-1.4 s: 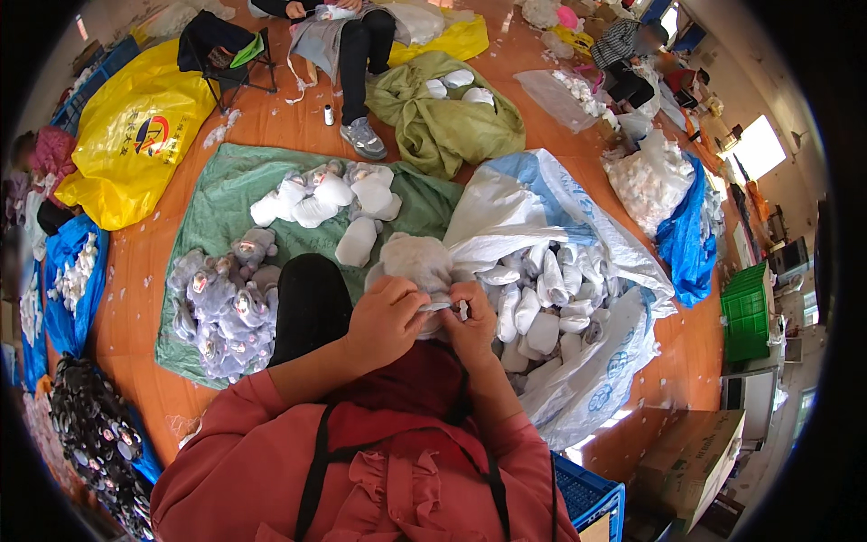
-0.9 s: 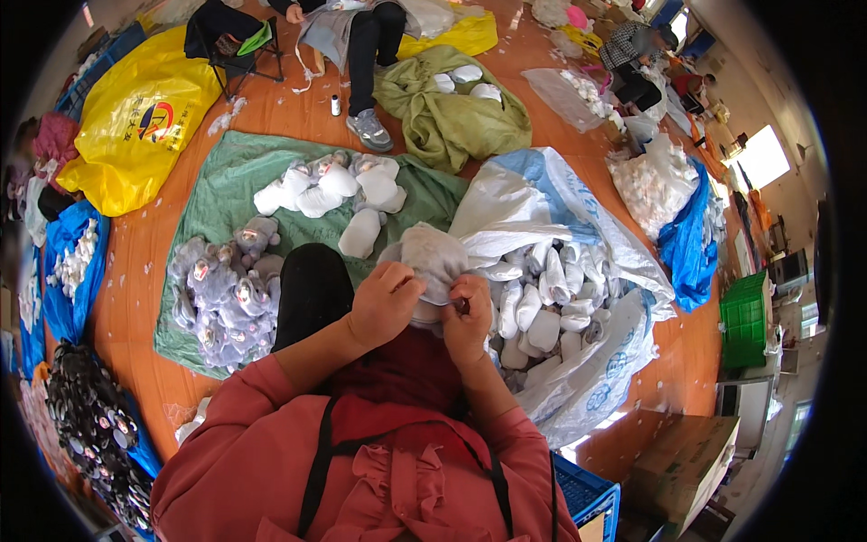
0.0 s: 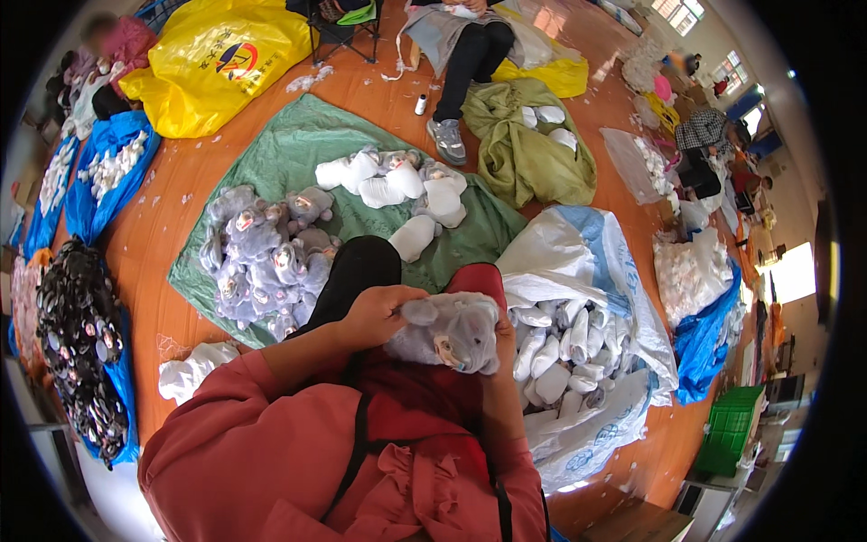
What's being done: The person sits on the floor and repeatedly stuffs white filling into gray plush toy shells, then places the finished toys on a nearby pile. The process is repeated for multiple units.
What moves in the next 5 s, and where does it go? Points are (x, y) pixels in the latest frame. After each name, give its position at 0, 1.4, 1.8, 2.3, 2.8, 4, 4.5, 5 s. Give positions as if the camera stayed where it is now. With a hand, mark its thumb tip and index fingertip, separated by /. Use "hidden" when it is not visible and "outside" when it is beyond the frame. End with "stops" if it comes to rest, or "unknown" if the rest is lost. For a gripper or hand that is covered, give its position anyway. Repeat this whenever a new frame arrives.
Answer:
gray plush doll: (444, 332) (432, 286) (278, 216) (250, 243) (248, 243) hidden (259, 246) (259, 246)
gray plush doll with white lining: (528, 352) (528, 352) (528, 352) (528, 352) (528, 352) (534, 348) (568, 337) (501, 292)
left hand: (411, 317)/(426, 296) (413, 299)/(411, 291) (254, 222)/(255, 220) (254, 251)/(250, 261) (249, 262)/(245, 274) (313, 209)/(309, 192) (442, 288)/(452, 276) (483, 311)/(480, 233)
right hand: (473, 315)/(471, 303) (444, 308)/(441, 298) (480, 293)/(477, 286) (557, 354)/(556, 350) (511, 393)/(510, 392) (517, 367)/(516, 372) (533, 355)/(534, 345) (468, 319)/(468, 294)

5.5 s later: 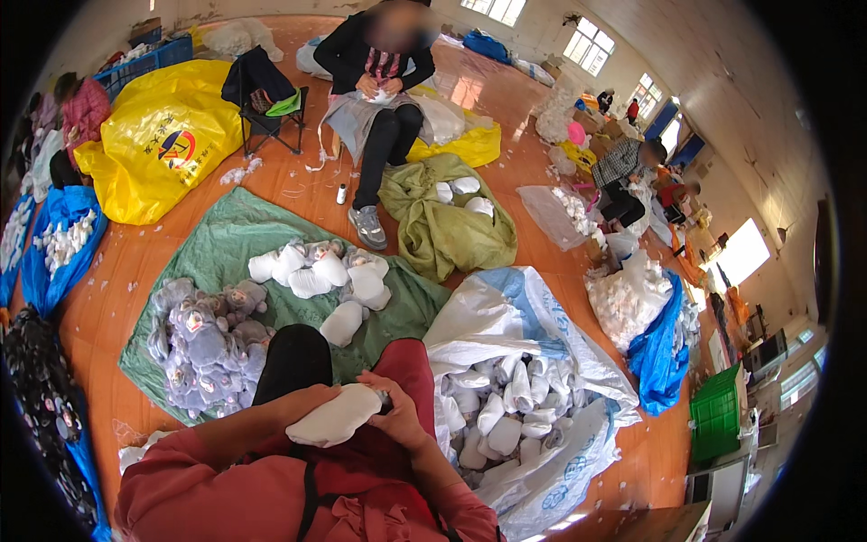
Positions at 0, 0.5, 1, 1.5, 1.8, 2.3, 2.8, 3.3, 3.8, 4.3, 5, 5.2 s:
gray plush doll with white lining: (339, 415) (353, 424) (364, 416) (360, 415) (343, 409) (338, 413) (360, 392) (359, 378) (339, 384) (333, 367) (324, 368) (325, 379)
left hand: (342, 391)/(350, 412) (337, 412)/(339, 398) (357, 418)/(346, 386) (348, 408)/(348, 371) (332, 401)/(340, 382) (343, 402)/(348, 389) (368, 432)/(375, 410) (360, 407)/(369, 384) (330, 391)/(330, 362) (329, 358)/(326, 334) (321, 365)/(319, 347) (322, 376)/(326, 364)
right hand: (359, 417)/(367, 386) (358, 407)/(365, 393) (358, 390)/(363, 384) (359, 400)/(363, 382) (372, 419)/(355, 388) (336, 408)/(339, 392) (351, 381)/(353, 380) (347, 372)/(357, 348) (345, 389)/(359, 370) (338, 388)/(352, 374) (337, 396)/(347, 390) (364, 382)/(364, 383)

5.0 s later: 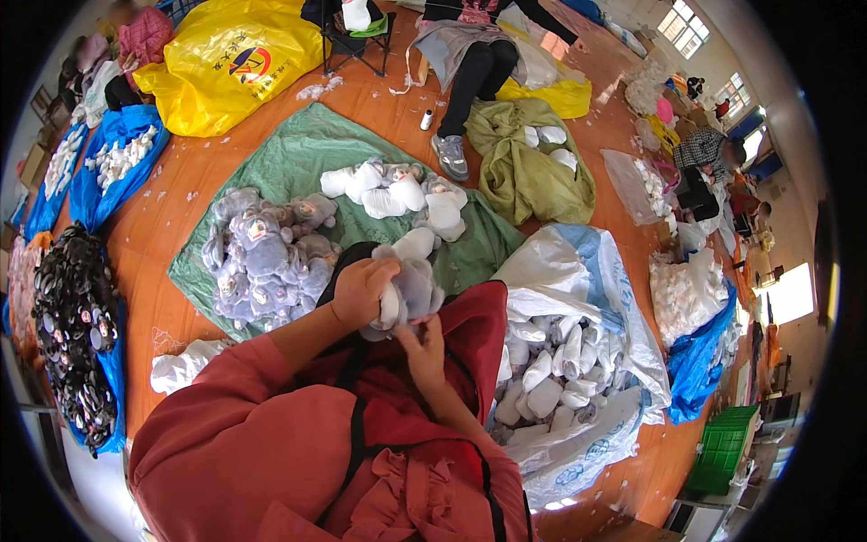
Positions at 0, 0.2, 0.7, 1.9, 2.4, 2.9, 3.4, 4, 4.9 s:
gray plush doll with white lining: (404, 291) (404, 304) (398, 305) (437, 317) (425, 302) (430, 312) (429, 293) (409, 296) (400, 300)
left hand: (392, 289)/(396, 269) (392, 300)/(401, 288) (389, 285)/(394, 265) (410, 323)/(429, 317) (409, 288)/(408, 268) (425, 288)/(421, 290) (433, 297)/(428, 292) (434, 318)/(429, 315) (433, 332)/(430, 330)
right hand: (402, 324)/(414, 319) (434, 313)/(432, 315) (419, 330)/(416, 330) (468, 291)/(457, 286) (455, 306)/(462, 291) (443, 317)/(457, 291) (438, 329)/(436, 318) (434, 329)/(434, 324) (426, 329)/(422, 319)

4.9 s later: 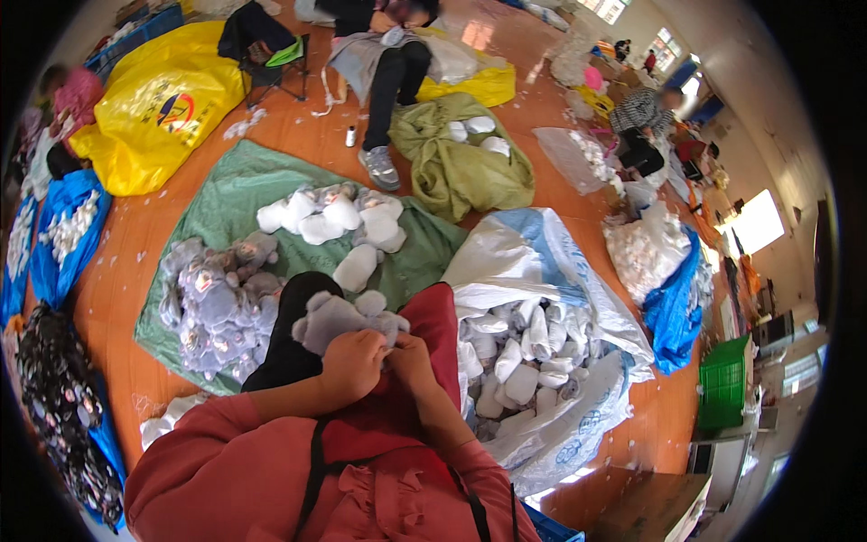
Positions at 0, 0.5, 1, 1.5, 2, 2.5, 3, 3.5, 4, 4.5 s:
gray plush doll with white lining: (347, 324) (337, 324) (341, 333) (336, 341) (335, 334) (335, 325) (330, 323) (329, 316) (338, 319) (338, 331)
left hand: (384, 349)/(380, 348) (369, 344)/(365, 341) (322, 322)/(305, 295) (309, 332)/(301, 301) (314, 326)/(317, 299) (311, 325)/(306, 299) (307, 327)/(302, 297) (301, 329)/(293, 299) (308, 328)/(308, 309) (312, 331)/(310, 307)
right hand: (379, 346)/(374, 337) (366, 337)/(358, 333) (374, 339)/(369, 335) (388, 353)/(388, 350) (387, 336)/(380, 328) (375, 352)/(367, 339) (374, 355)/(370, 344) (365, 351)/(358, 340) (363, 349)/(361, 342) (391, 346)/(396, 343)

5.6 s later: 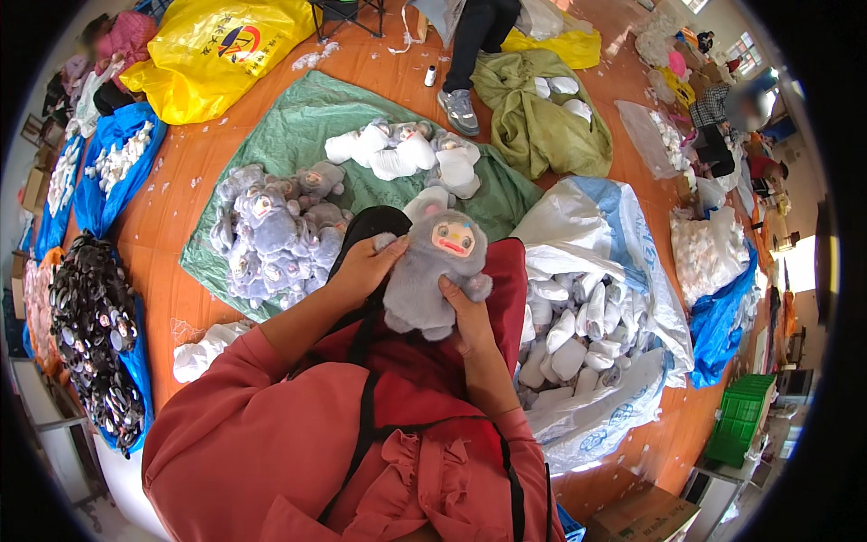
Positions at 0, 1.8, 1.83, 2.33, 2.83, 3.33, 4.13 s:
gray plush doll with white lining: (433, 274) (256, 213) (257, 211) (263, 199) (259, 198) (267, 182) (267, 182)
left hand: (405, 241)/(407, 256) (277, 228)/(257, 206) (285, 231)/(265, 204) (294, 226)/(275, 209) (284, 235)/(267, 217) (276, 236)/(263, 220) (294, 234)/(287, 217)
right hand: (444, 278)/(445, 260) (544, 278)/(541, 277) (550, 278)/(547, 278) (576, 272)/(572, 272) (566, 278)/(562, 281) (551, 271)/(548, 271) (536, 268)/(533, 271)

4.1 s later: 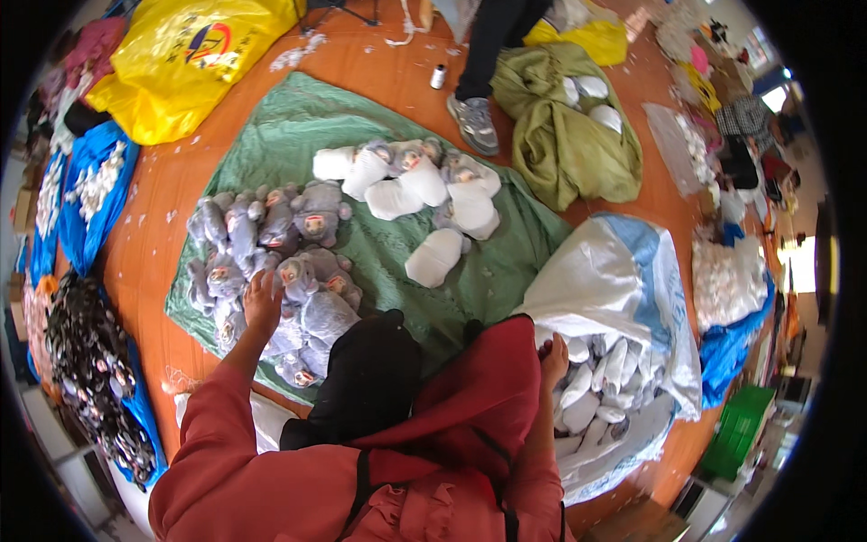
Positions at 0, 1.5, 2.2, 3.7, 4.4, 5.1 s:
white inside-out plush doll: (436, 257) (464, 337) (428, 452) (465, 438) (431, 479) (427, 433)
left hand: (281, 291)/(271, 272) (411, 352)/(424, 357) (419, 430)/(438, 411) (440, 457)/(477, 434) (397, 470)/(421, 452) (421, 447)/(449, 437)
right hand: (559, 333)/(555, 334) (506, 352)/(539, 312) (454, 437)/(475, 404) (461, 381)/(464, 375) (416, 477)/(419, 430) (401, 393)/(396, 387)

